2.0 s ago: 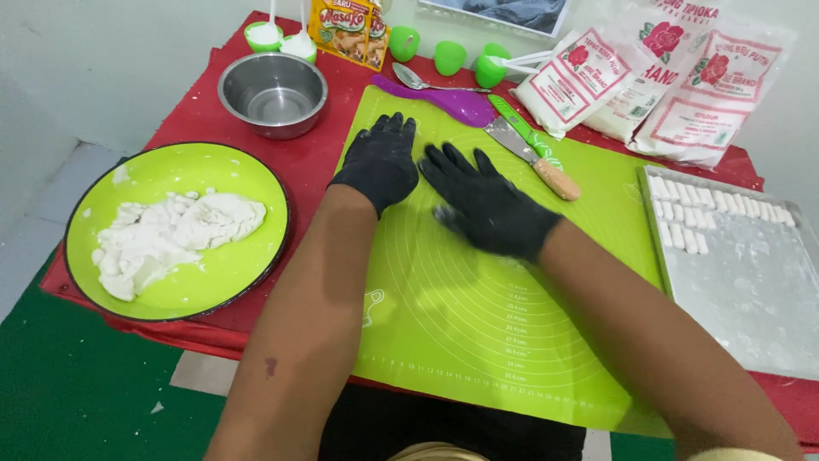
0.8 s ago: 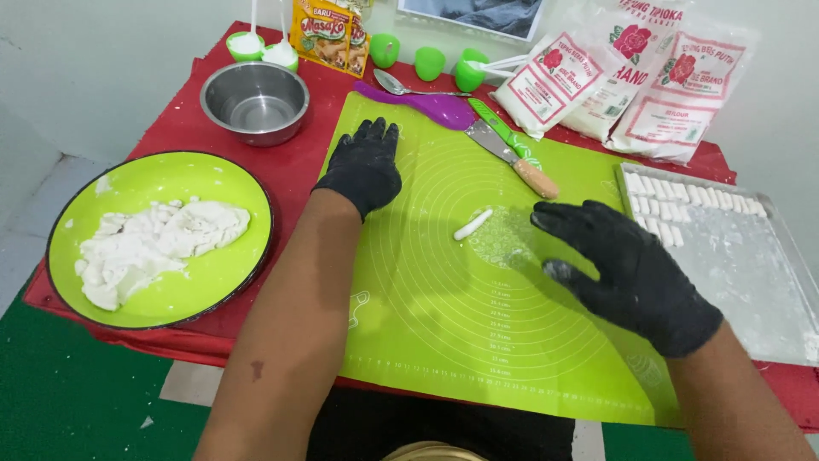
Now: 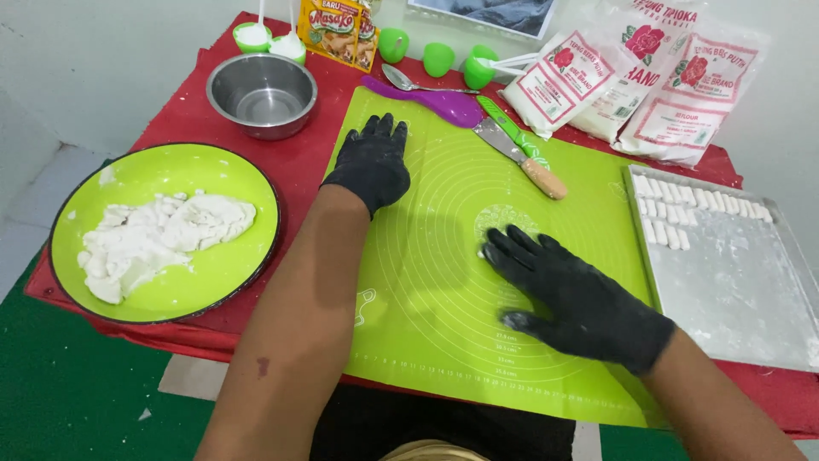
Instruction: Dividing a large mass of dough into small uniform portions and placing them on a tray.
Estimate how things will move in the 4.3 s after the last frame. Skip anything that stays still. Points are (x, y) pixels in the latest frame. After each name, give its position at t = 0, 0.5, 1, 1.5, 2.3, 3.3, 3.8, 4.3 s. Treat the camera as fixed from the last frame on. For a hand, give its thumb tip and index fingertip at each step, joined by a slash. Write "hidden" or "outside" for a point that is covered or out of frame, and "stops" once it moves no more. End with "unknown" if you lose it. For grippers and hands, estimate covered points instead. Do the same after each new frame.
metal scraper with wooden handle: (520, 156) (520, 156) (520, 156) (520, 156) (523, 159) (574, 166) (558, 171) (550, 175)
small white dough roll: (482, 254) (466, 231) (451, 213) (455, 221) (487, 224) stops
right hand: (505, 319)/(485, 247) (498, 324)/(482, 247) (422, 180)/(397, 145) (462, 277)/(445, 210) (533, 180)/(536, 149) (575, 149)/(586, 150) (562, 165)/(562, 161) (554, 163)/(553, 165)

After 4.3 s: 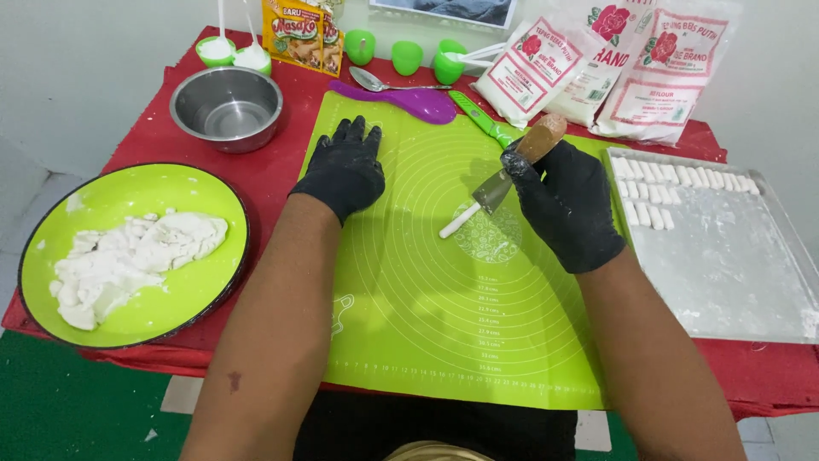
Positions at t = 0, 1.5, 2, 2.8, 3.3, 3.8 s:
metal scraper with wooden handle: (516, 165) (515, 164) (518, 163) (511, 162) (556, 141) (553, 146)
right hand: (519, 153)/(519, 155) (519, 155)/(520, 153) (520, 152)/(523, 150) (508, 152)/(512, 156) (561, 130)/(561, 137) (552, 135)/(560, 134)

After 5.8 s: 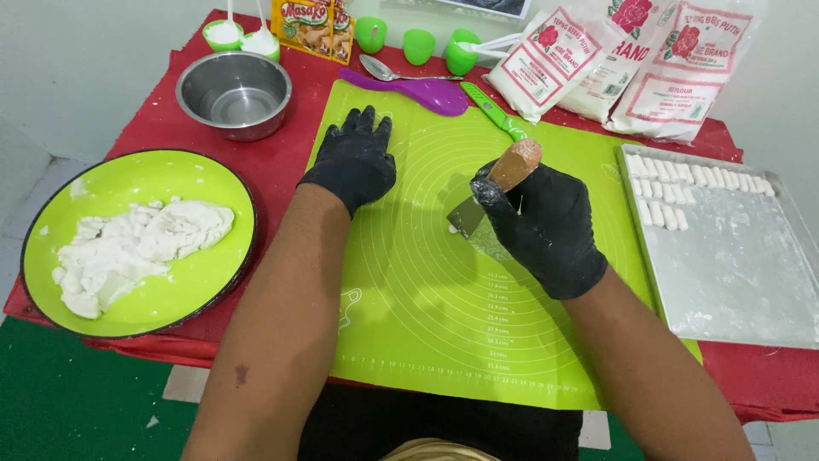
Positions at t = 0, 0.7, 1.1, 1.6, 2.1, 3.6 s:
metal scraper with wooden handle: (489, 192) (477, 192) (461, 220) (459, 228) (456, 236) (581, 131)
left hand: (388, 156)/(387, 120) (389, 157)/(386, 121) (390, 157)/(387, 122) (389, 157)/(387, 122) (389, 157)/(387, 121) (466, 162)/(473, 148)
right hand: (484, 180)/(490, 178) (471, 184)/(473, 187) (456, 214)/(458, 209) (447, 233)/(448, 217) (461, 239)/(445, 204) (592, 110)/(580, 109)

